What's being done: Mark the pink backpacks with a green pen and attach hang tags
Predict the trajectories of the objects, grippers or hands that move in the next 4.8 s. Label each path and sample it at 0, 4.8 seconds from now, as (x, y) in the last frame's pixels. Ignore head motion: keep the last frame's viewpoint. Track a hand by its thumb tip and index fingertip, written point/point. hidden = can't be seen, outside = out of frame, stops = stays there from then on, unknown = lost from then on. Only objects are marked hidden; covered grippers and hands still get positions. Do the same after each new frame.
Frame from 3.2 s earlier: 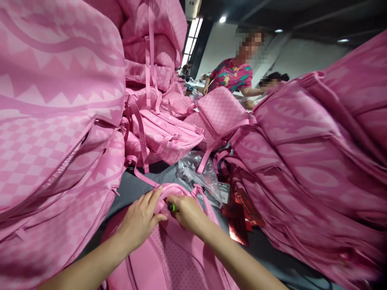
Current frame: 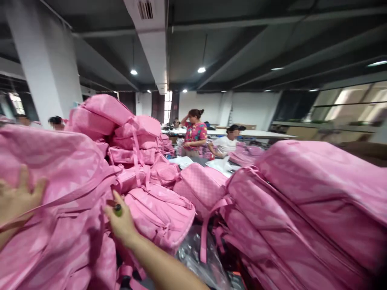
green pen: (118, 209) (127, 255)
pink shark-print backpack: (48, 181) (109, 206)
right hand: (103, 206)/(112, 191) (125, 259)/(124, 222)

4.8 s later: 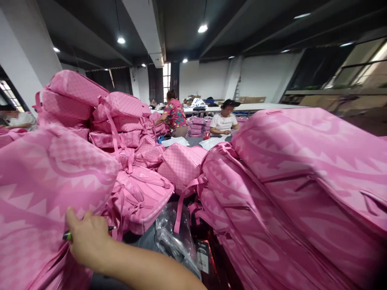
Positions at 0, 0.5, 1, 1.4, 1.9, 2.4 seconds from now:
green pen: (70, 236) (110, 210) (81, 198) (51, 186) (61, 219) (165, 284)
pink shark-print backpack: (51, 193) (73, 195) outside outside outside (29, 185)
right hand: (69, 240)/(71, 208) (96, 211)/(106, 201) unknown

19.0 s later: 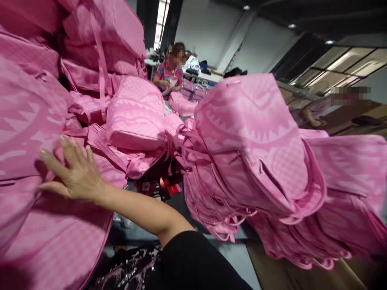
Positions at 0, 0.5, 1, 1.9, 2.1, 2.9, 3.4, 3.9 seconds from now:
bunch of red and black hang tags: (158, 187) (158, 187) (169, 193) (166, 196) (171, 193) (175, 199) (173, 200) (175, 193)
right hand: (44, 192)/(48, 159) (200, 256)/(193, 250) (192, 244)/(186, 242) (160, 172)/(159, 175) (172, 184)/(171, 186) (184, 190)/(183, 192) (185, 189)/(183, 191) (181, 202)/(183, 195)

